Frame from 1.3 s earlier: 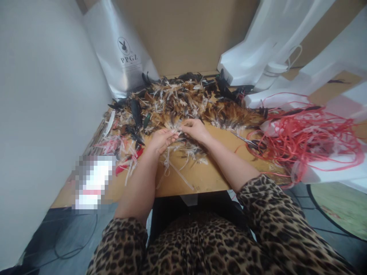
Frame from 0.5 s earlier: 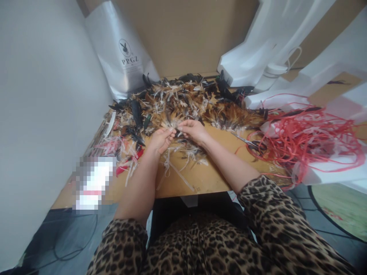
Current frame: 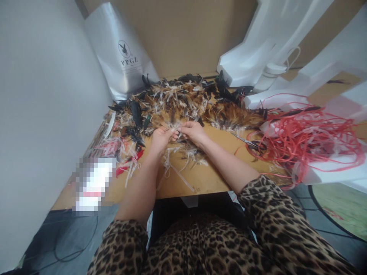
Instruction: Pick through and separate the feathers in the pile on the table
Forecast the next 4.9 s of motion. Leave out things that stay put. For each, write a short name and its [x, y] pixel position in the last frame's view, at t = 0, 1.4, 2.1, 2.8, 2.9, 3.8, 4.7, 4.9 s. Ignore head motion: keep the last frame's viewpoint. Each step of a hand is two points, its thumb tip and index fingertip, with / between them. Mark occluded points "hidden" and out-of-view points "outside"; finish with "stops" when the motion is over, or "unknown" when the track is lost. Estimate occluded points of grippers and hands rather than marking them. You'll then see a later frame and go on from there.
left hand: [176, 129]/[176, 131] [180, 135]/[181, 136] [176, 133]/[177, 133] [179, 133]/[179, 135] [179, 133]/[179, 135] [180, 135]/[180, 139] [178, 139]/[179, 142] [178, 138]/[180, 140]

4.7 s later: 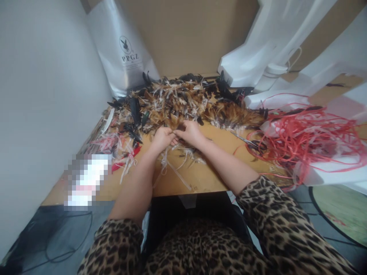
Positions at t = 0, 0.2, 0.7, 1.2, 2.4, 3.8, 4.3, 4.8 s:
bunch of brown feathers: [174, 125] [175, 123] [176, 122] [167, 118] [168, 118] [171, 118] stops
left hand: [176, 136]/[177, 139] [177, 135]/[178, 137] [180, 134]/[179, 135] [173, 126]/[173, 128] [172, 125]/[172, 125] [170, 124]/[172, 123] [176, 129]/[176, 131] [176, 130]/[175, 131]
right hand: [175, 131]/[178, 132] [176, 130]/[178, 132] [178, 130]/[178, 130] [186, 126]/[186, 127] [182, 123]/[184, 123] [179, 120]/[183, 124] [179, 124]/[182, 127] [178, 124]/[180, 126]

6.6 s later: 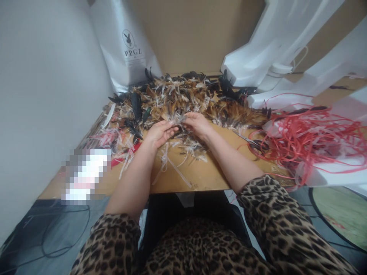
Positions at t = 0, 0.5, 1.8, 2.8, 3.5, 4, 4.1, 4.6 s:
bunch of brown feathers: [173, 116] [172, 115] [173, 116] [174, 114] [172, 115] [163, 109] stops
left hand: [173, 123]/[174, 123] [174, 123]/[174, 124] [176, 125]/[176, 126] [176, 123]/[176, 124] [179, 125]/[177, 128] [169, 117]/[168, 120] stops
right hand: [181, 120]/[182, 119] [180, 122]/[180, 120] [183, 120]/[182, 114] [179, 118]/[182, 121] [178, 121]/[179, 123] [177, 135]/[180, 136] [177, 137]/[180, 137] [182, 135]/[183, 137]

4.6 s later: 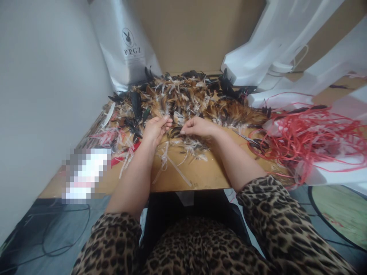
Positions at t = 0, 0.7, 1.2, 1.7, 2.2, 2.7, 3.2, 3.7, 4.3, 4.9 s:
bunch of brown feathers: [163, 108] [163, 108] [161, 107] [162, 108] [170, 113] [172, 114] [172, 115] [167, 111] stops
left hand: [169, 117]/[169, 119] [168, 116]/[168, 118] [166, 114]/[165, 118] [168, 116]/[167, 119] [174, 121]/[176, 120] [176, 123]/[177, 123] [177, 124]/[177, 125] [173, 119]/[174, 122] stops
right hand: [182, 134]/[183, 136] [182, 130]/[182, 131] [183, 128]/[183, 128] [186, 120]/[186, 121] [181, 117]/[183, 117] [179, 119]/[180, 120] [179, 120]/[179, 121] [189, 130]/[188, 130] [188, 129]/[187, 130] [184, 118]/[184, 118]

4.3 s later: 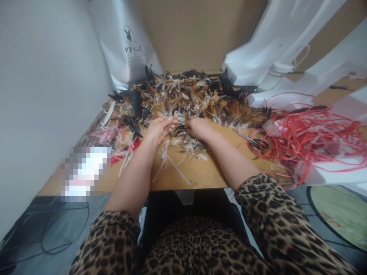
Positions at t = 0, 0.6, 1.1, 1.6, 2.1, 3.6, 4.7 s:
right hand: [188, 128]/[187, 129] [184, 117]/[185, 117] [181, 116]/[182, 116] [179, 117]/[182, 119] [180, 117]/[183, 119] [183, 114]/[189, 117] [179, 120]/[181, 121]

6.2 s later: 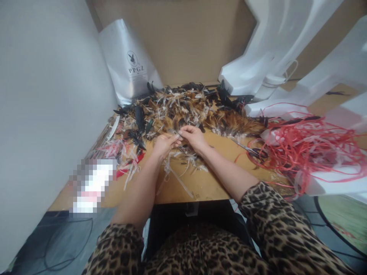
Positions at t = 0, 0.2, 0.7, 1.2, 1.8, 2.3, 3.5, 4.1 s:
bunch of brown feathers: [173, 128] [174, 128] [176, 130] [179, 128] [181, 129] [174, 125] stops

